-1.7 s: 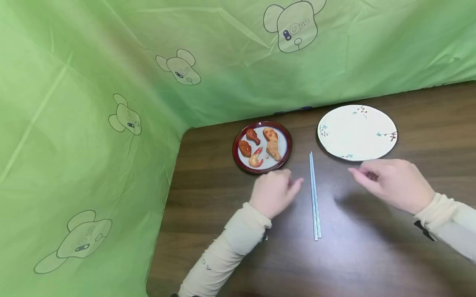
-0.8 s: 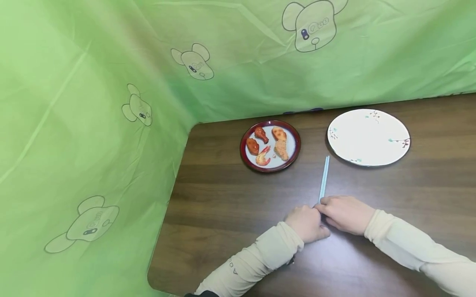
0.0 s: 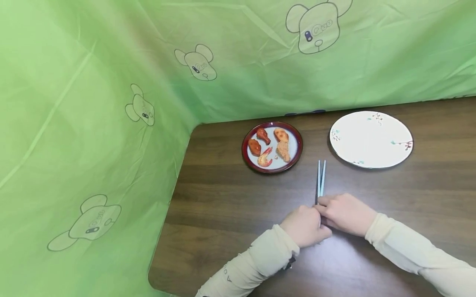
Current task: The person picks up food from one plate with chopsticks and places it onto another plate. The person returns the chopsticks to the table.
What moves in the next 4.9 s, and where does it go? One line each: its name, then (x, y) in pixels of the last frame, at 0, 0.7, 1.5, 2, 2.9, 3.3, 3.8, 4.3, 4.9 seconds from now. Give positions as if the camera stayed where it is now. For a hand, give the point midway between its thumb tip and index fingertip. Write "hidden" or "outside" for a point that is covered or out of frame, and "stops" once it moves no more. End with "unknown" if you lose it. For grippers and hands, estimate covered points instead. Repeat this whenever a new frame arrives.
pair of light blue chopsticks: (320, 200) (356, 184) (363, 190) (353, 170) (306, 137) (299, 137) (298, 141) (307, 137) (335, 130)
breaded fried chicken piece: (283, 151) (283, 151) (283, 151) (283, 151) (283, 151) (276, 150) (275, 151) (278, 151) (293, 139)
left hand: (328, 232) (256, 163) (253, 160) stops
right hand: (328, 216) (367, 179) (360, 196) (347, 177) (300, 139) (293, 140) (294, 145) (302, 141) (324, 131)

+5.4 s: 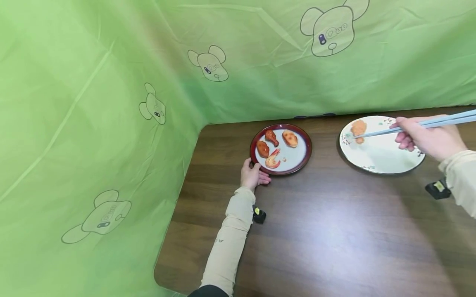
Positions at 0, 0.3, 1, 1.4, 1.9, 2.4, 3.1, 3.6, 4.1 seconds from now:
pair of light blue chopsticks: (413, 126) (438, 131) (443, 130) (443, 130) (451, 129) (411, 130) (357, 131) (338, 137) (323, 138)
breaded fried chicken piece: (359, 130) (392, 134) (400, 132) stops
right hand: (403, 126) (433, 126) (439, 126) (440, 125) (446, 122) unknown

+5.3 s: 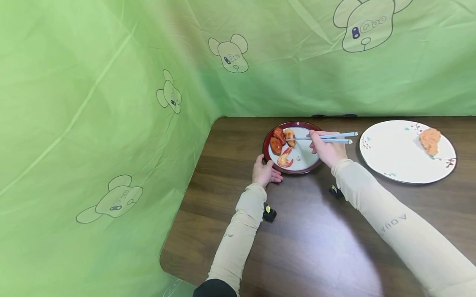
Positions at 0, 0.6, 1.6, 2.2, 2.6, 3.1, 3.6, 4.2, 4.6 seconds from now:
pair of light blue chopsticks: (322, 139) (345, 142) (339, 142) (334, 144) (343, 146) (347, 147) (362, 150) (410, 161) (462, 175)
light orange grilled chicken wing: (290, 138) (297, 142) (296, 147) (294, 147) (296, 146) (300, 144) (312, 141) (349, 142) (400, 153)
right hand: (316, 133) (339, 135) (333, 137) (327, 139) (338, 140) (344, 141) (361, 142) (410, 153) outside

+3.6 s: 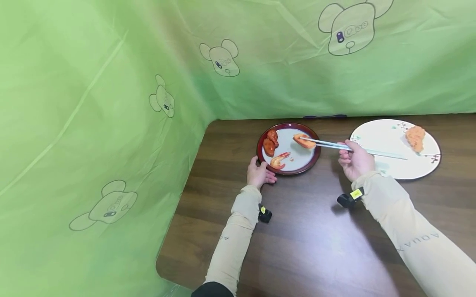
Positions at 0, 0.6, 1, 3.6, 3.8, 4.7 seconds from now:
pair of light blue chopsticks: (351, 148) (397, 158) (446, 170) outside (473, 166) (335, 149)
light orange grilled chicken wing: (304, 141) (339, 141) (387, 151) (414, 160) stops
right hand: (350, 141) (396, 150) (458, 166) outside outside (334, 142)

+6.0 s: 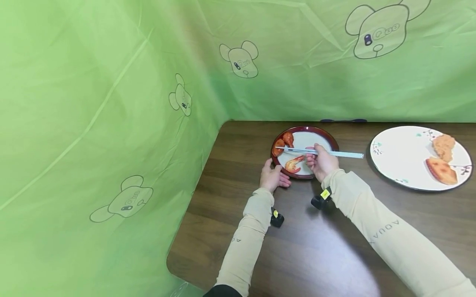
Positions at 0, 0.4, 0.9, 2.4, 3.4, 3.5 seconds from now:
pair of light blue chopsticks: (318, 152) (317, 150) (314, 150) (318, 152) (340, 149) (344, 150)
dark red glazed chicken wing: (278, 148) (278, 147) (278, 146) (280, 150) (294, 141) (297, 140)
right hand: (317, 145) (316, 143) (312, 142) (315, 146) (339, 143) (343, 142)

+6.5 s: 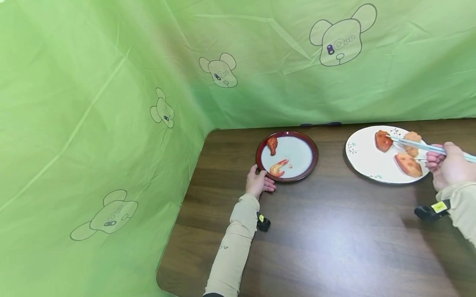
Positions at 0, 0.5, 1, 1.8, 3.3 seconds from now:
pair of light blue chopsticks: hidden hidden (439, 151) (414, 153) (305, 162)

